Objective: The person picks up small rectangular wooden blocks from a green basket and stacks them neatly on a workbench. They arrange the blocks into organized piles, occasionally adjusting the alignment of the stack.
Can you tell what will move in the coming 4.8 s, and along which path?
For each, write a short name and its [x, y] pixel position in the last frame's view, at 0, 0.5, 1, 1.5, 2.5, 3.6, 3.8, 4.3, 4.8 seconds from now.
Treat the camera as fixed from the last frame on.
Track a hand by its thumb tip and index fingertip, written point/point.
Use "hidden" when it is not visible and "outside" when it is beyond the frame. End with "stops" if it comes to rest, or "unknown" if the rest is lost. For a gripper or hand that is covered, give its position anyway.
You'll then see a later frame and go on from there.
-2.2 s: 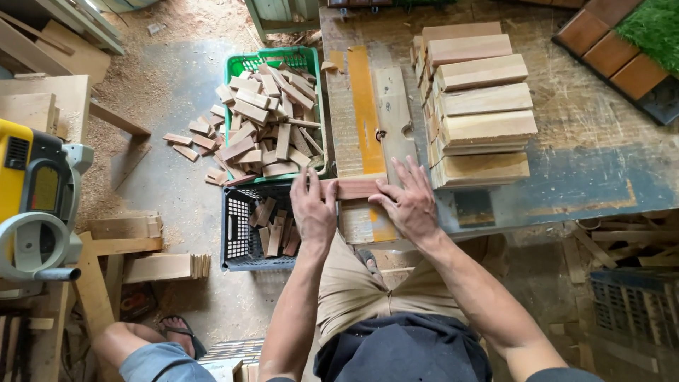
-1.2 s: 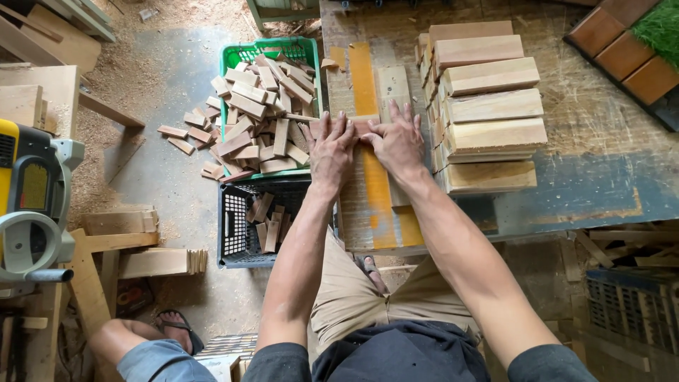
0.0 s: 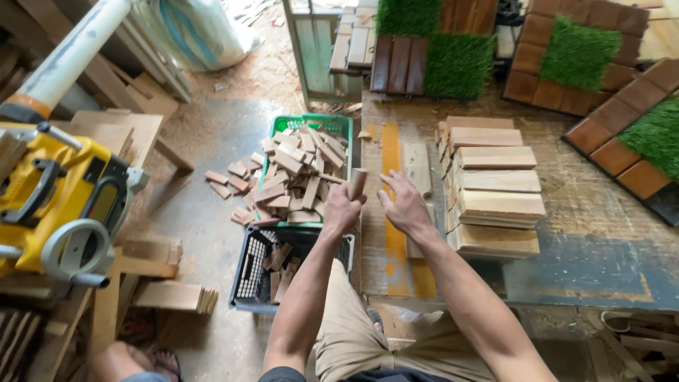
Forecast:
reddish wooden block: [358, 185] [365, 249] [374, 235] [376, 207] [384, 150] [337, 250] [310, 264] hidden hidden
left hand: [367, 199]/[356, 195] [359, 248]/[338, 230] [384, 246]/[382, 230] [383, 218]/[381, 204] [384, 160]/[383, 149] [315, 244]/[334, 240] [278, 270]/[296, 261] [260, 278]/[248, 278] [490, 273]/[463, 231]
right hand: [380, 193]/[380, 175] [386, 260]/[387, 239] [395, 244]/[398, 232] [394, 216]/[396, 205] [391, 160]/[394, 150] [359, 227]/[355, 206] [331, 240]/[325, 222] [366, 256]/[358, 236] [556, 266]/[568, 250]

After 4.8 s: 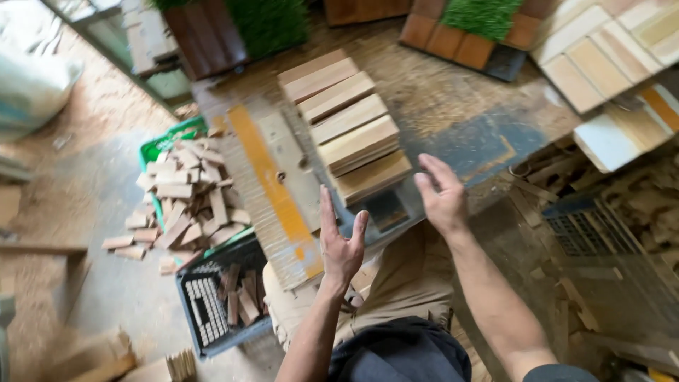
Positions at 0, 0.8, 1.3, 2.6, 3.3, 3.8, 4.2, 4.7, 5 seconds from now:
pale tan wooden block: [375, 175] [316, 237] [279, 234] [251, 187] [240, 139] [244, 160] [255, 232] [275, 236] [268, 214]
left hand: [365, 216]/[325, 190] [297, 262]/[275, 248] [246, 245]/[241, 243] [252, 197]/[254, 177] [230, 157]/[236, 135] [248, 179]/[239, 172] [242, 229]/[229, 229] [283, 246]/[271, 234] [271, 223]/[260, 213]
right hand: [417, 175]/[420, 156] [340, 236]/[346, 214] [287, 242]/[290, 219] [263, 186]/[268, 169] [247, 140]/[246, 125] [246, 182]/[233, 158] [274, 244]/[259, 221] [286, 244]/[281, 226] [275, 222]/[273, 207]

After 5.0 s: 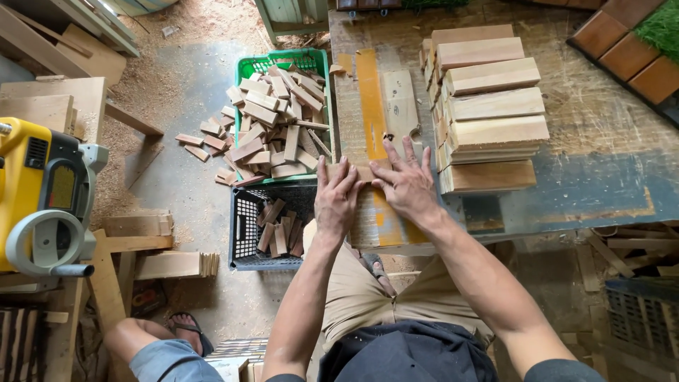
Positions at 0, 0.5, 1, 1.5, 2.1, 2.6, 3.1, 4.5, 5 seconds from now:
pale tan wooden block: [358, 172] [357, 149] [356, 145] [357, 138] [353, 107] [361, 82] [327, 118] hidden hidden
left hand: [363, 183]/[355, 169] [361, 161]/[353, 146] [362, 155]/[354, 141] [362, 149]/[354, 134] [357, 118]/[349, 104] [349, 97]/[351, 87] [267, 120]/[282, 101] [468, 200]/[443, 159] [496, 207]/[454, 160]
right hand: [369, 183]/[370, 167] [368, 161]/[368, 145] [368, 156]/[368, 139] [369, 149]/[367, 134] [364, 117]/[363, 101] [371, 103]/[380, 58] [362, 105]/[365, 84] [570, 177]/[583, 159] [524, 201]/[548, 172]

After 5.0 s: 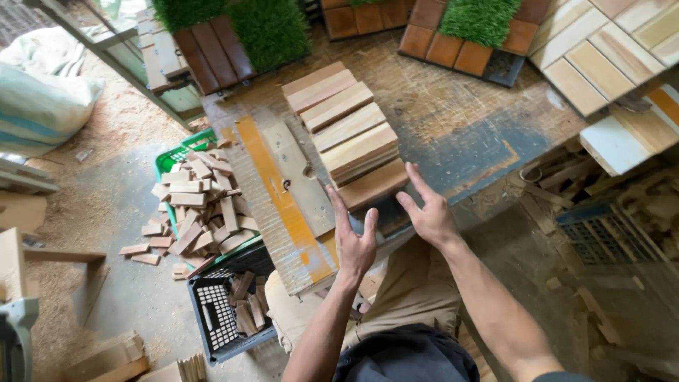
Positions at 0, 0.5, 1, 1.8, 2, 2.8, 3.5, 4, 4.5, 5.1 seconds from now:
light brown wooden block: [373, 184] [284, 245] [281, 250] [270, 203] [266, 200] [246, 152] [238, 174] [282, 240] [276, 215] [264, 189]
left hand: [376, 211]/[328, 186] [271, 272]/[226, 263] [255, 256]/[256, 259] [269, 212]/[262, 201] [268, 205]/[260, 194] [239, 162]/[242, 150] [233, 179]/[204, 165] [265, 252]/[241, 242] [277, 223]/[265, 212] [267, 194]/[254, 183]
right hand: [400, 195]/[406, 164] [314, 249]/[309, 221] [298, 249]/[295, 234] [276, 207]/[280, 191] [275, 200]/[276, 184] [251, 155]/[249, 139] [247, 203]/[241, 163] [294, 245]/[291, 227] [288, 219]/[288, 205] [276, 190]/[274, 176]

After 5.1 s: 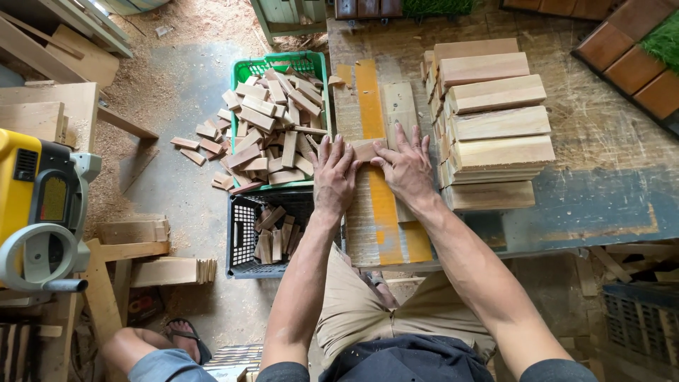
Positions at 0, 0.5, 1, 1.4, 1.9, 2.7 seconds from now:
light brown wooden block: [353, 151] [350, 106] [349, 112] [318, 181] [252, 251] hidden
left hand: [361, 160]/[352, 144] [356, 117]/[346, 102] [353, 128]/[341, 116] [297, 172]/[301, 173] [225, 282]/[218, 260] [375, 270]/[369, 257]
right hand: [373, 160]/[374, 144] [368, 112]/[368, 99] [375, 123]/[365, 107] [346, 171]/[341, 145] [268, 218]/[260, 201] [476, 236]/[476, 222]

